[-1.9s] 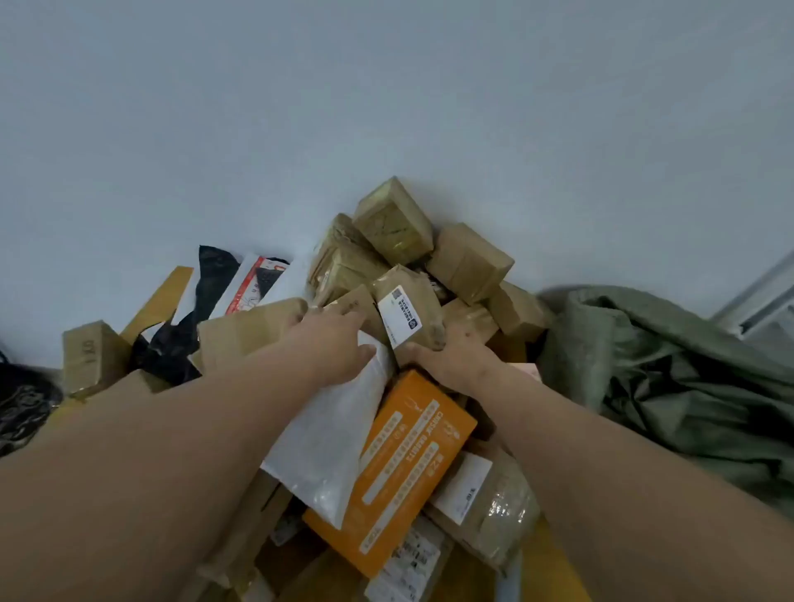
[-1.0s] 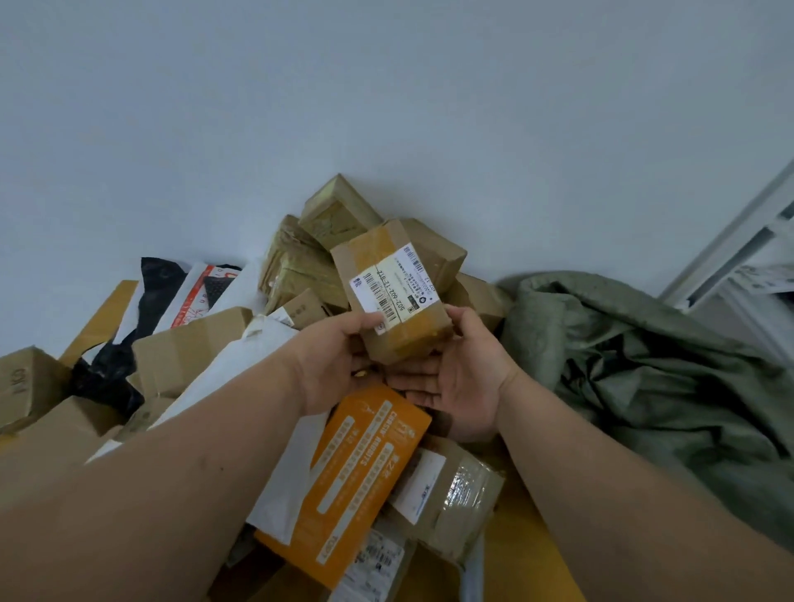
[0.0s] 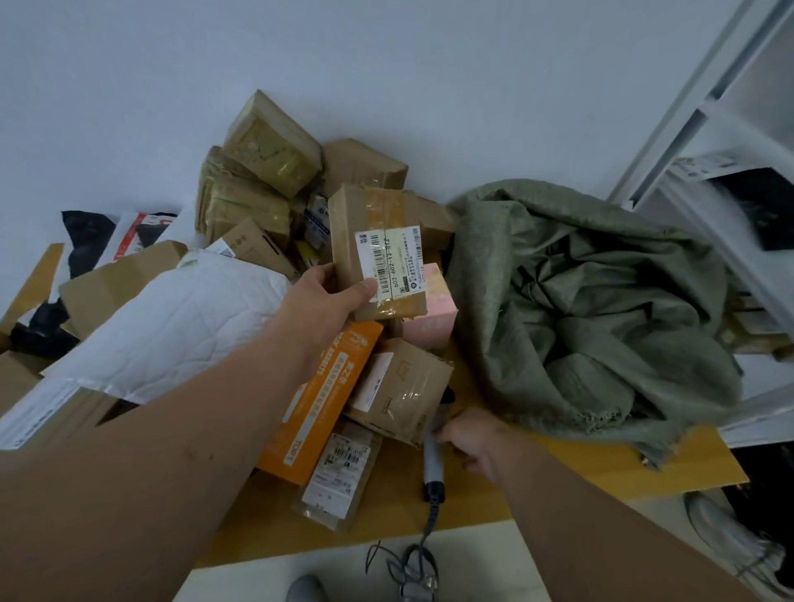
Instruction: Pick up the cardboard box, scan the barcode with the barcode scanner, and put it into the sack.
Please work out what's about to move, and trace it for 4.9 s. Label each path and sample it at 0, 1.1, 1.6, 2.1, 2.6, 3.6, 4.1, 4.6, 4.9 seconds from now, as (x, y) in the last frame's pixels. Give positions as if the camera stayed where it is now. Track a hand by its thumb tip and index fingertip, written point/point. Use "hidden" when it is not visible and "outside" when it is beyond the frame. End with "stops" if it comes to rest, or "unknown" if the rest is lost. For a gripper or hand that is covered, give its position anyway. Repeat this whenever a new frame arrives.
small taped cardboard box: (377, 253) (382, 267) (368, 262) (378, 283) (386, 282) (499, 282) (546, 302) (568, 285) (568, 285)
barcode scanner: (434, 449) (517, 341) (490, 329) (474, 319) (489, 309) (583, 281) (630, 264) (491, 172) (412, 133)
left hand: (373, 283)/(344, 265) (375, 313)/(358, 283) (346, 289)/(319, 270) (353, 276)/(336, 269) (371, 270)/(352, 263) (490, 242)/(467, 244) (520, 236)/(507, 221) (391, 194)/(353, 183) (365, 185)/(341, 175)
right hand: (436, 434)/(439, 430) (495, 335)/(495, 336) (470, 350)/(473, 329) (463, 351)/(465, 327) (480, 334)/(481, 313) (557, 279)/(556, 277) (606, 261)/(608, 263) (473, 176)/(472, 178) (397, 135)/(402, 137)

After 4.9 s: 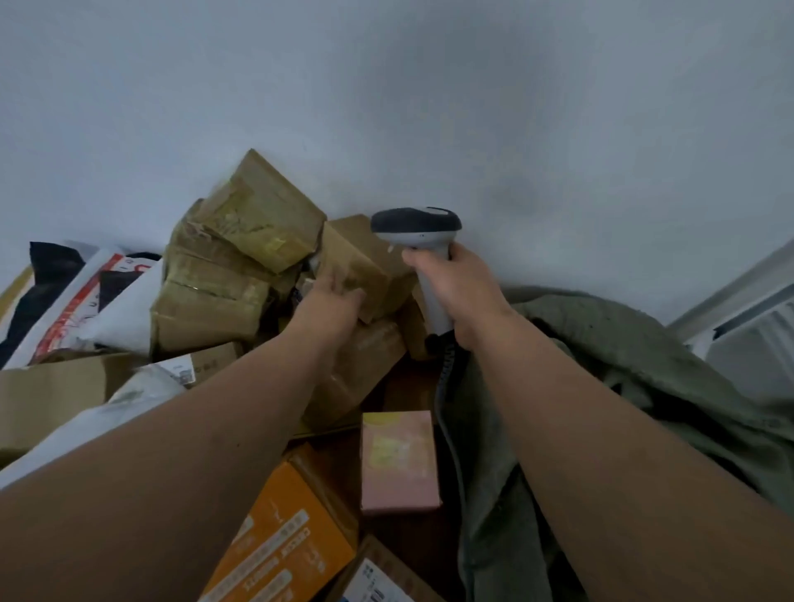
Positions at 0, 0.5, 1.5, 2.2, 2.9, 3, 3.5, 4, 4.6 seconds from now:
barcode scanner: (423, 254) (427, 253) (555, 379) (569, 444) (564, 443) (568, 445) (622, 450) (777, 508) (791, 536)
cardboard box with red-marked label: (365, 267) (373, 258) (447, 334) (415, 373) (425, 380) (427, 380) (485, 380) (695, 442) (715, 500)
left hand: (359, 289)/(337, 265) (369, 270)/(366, 284) (403, 370)/(413, 348) (398, 428)/(379, 386) (402, 431)/(385, 387) (405, 429)/(387, 390) (456, 425)/(431, 380) (656, 460)/(604, 409) (666, 528)/(647, 449)
right hand: (405, 248)/(414, 245) (403, 250)/(410, 245) (536, 368)/(537, 348) (530, 442)/(523, 439) (524, 441)/(520, 429) (531, 440)/(523, 432) (593, 436)/(587, 437) (754, 480)/(748, 470) (760, 519)/(760, 527)

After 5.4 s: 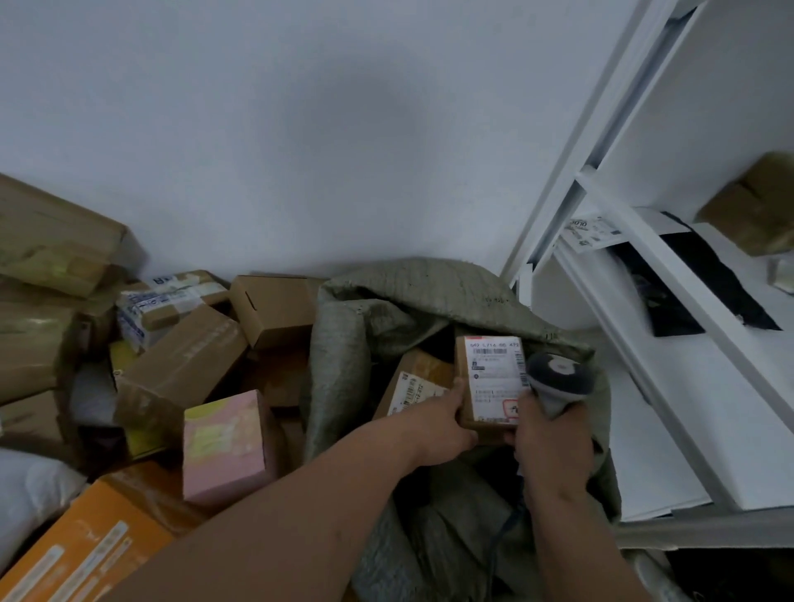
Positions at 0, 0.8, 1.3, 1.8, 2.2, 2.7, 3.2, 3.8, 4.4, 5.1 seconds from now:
barcode scanner: (557, 387) (460, 359) (310, 405) (328, 382) (306, 390) (318, 386) (322, 376) (293, 368) (243, 369) (333, 347)
cardboard box with red-marked label: (491, 386) (452, 389) stops
pink and yellow box: (231, 447) (231, 447) (233, 459) (186, 376) (196, 392) (194, 374) (211, 380) (181, 343) (191, 331) (237, 323)
left hand: (473, 433)/(456, 371) (298, 375)/(270, 327) (260, 432)/(224, 385) (193, 393)/(111, 347) (220, 440)/(127, 378) (211, 437)/(126, 354) (147, 361)/(174, 365) (134, 371)/(131, 330) (149, 368)/(124, 326) (198, 353)/(181, 320)
right hand: (518, 388)/(535, 399) (429, 372)/(443, 368) (294, 422)/(298, 422) (304, 383)/(311, 382) (272, 380)/(294, 365) (270, 380)/(303, 349) (280, 375)/(312, 346) (269, 371)/(277, 366) (224, 405)/(232, 405) (301, 356)/(313, 351)

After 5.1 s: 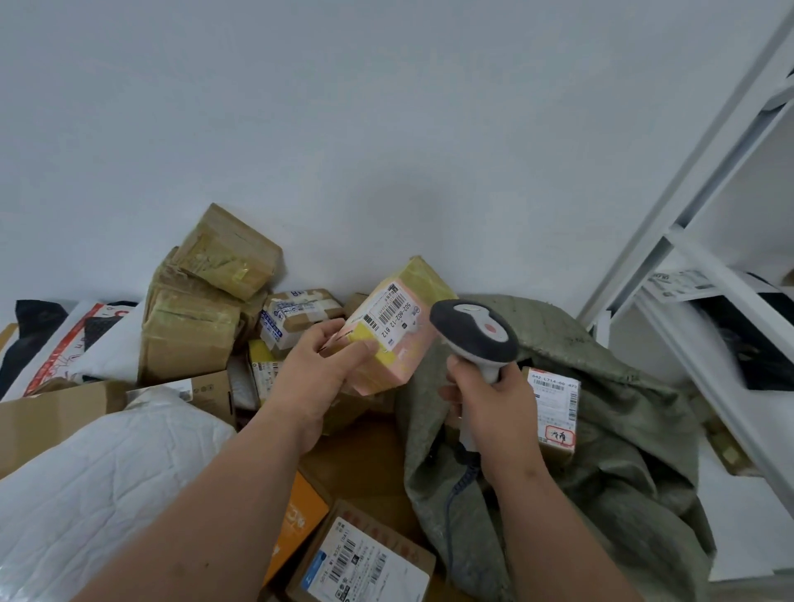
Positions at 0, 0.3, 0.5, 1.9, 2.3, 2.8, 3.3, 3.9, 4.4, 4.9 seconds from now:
barcode scanner: (476, 350) (544, 367) (587, 378) (532, 348) (465, 312) (358, 352) (388, 346) (425, 346) (445, 354) (461, 362)
pink and yellow box: (390, 326) (466, 368) (512, 385) (473, 371) stops
brown cardboard box with white label: (351, 407) (351, 407) (351, 407) (351, 407) (344, 359) (324, 367) (326, 343) (336, 331) (361, 339) (372, 346)
left hand: (373, 343)/(351, 320) (452, 362)/(438, 348) (507, 371)/(488, 364) (393, 302)/(387, 285) (351, 355)/(306, 354) (306, 366)/(304, 379) (297, 336)/(298, 326) (327, 363)/(300, 336) (349, 374)/(315, 338) (362, 384)/(321, 345)
right hand: (450, 354)/(458, 352) (515, 353)/(532, 352) (546, 367)/(570, 366) (501, 351)/(521, 350) (437, 330)/(450, 320) (340, 362)/(356, 352) (363, 350)/(384, 330) (406, 350)/(408, 346) (424, 355)/(424, 363) (439, 367)/(437, 371)

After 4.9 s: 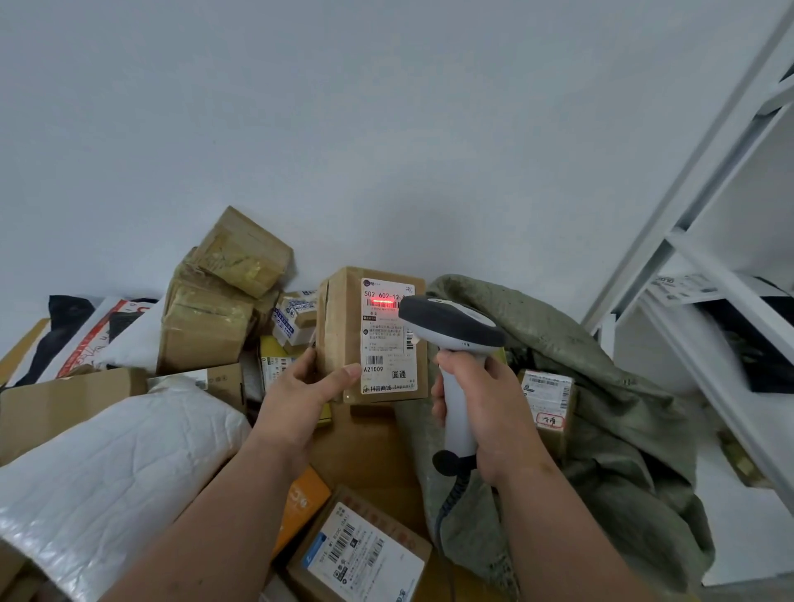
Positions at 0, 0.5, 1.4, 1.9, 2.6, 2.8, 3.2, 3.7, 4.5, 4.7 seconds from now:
barcode scanner: (454, 350) (522, 354) (607, 388) (583, 348) (467, 337) (401, 363) (349, 438) (374, 400) (445, 385) (427, 383)
brown cardboard box with white label: (372, 335) (416, 314) (537, 393) (525, 358) stops
orange printed box: (301, 506) (301, 506) (301, 506) (301, 506) (301, 506) (301, 506) (242, 532) (247, 470) (337, 392) (317, 390)
left hand: (361, 368)/(326, 336) (406, 347)/(359, 317) (506, 364)/(501, 370) (491, 346)/(495, 332) (373, 338)/(363, 320) (328, 361)/(318, 345) (288, 435)/(265, 403) (279, 383)/(277, 402) (298, 358)/(312, 355) (301, 331)/(287, 364)
right hand: (433, 353)/(432, 358) (493, 356)/(501, 351) (577, 369)/(601, 383) (552, 342)/(580, 354) (442, 351)/(454, 344) (386, 385)/(397, 376) (321, 445)/(338, 445) (353, 396)/(363, 391) (426, 369)/(441, 363) (403, 363)/(424, 364)

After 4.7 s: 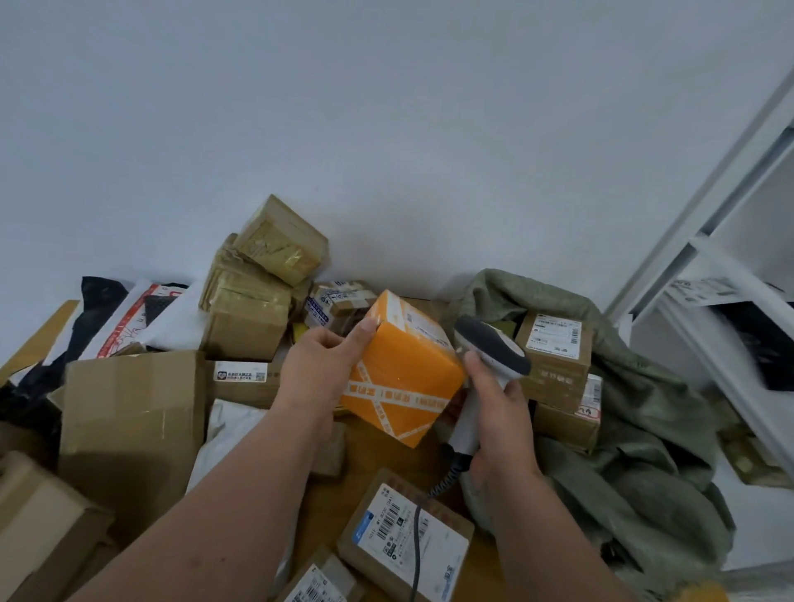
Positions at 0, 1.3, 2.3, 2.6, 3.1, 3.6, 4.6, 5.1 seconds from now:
barcode scanner: (486, 367) (483, 366) (503, 380) (561, 380) (712, 436) outside (712, 431) (706, 420)
orange printed box: (401, 367) (386, 304) (398, 301) (445, 282) (598, 378) (691, 426) (616, 417) (609, 413)
green woven sack: (589, 437) (589, 437) (589, 437) (589, 437) (589, 437) (589, 437) (553, 428) (580, 434)
left hand: (372, 314)/(354, 345) (385, 366)/(346, 321) (400, 364)/(357, 316) (431, 350)/(399, 303) (575, 395)/(546, 370) (679, 427)/(638, 404) (529, 481)/(533, 482) (635, 554)/(627, 546)
right hand: (466, 348)/(480, 350) (464, 367)/(464, 369) (480, 382)/(480, 382) (531, 375)/(537, 376) (677, 407)/(693, 422) (750, 449)/(778, 480) (656, 395)/(697, 435) (653, 399)/(691, 422)

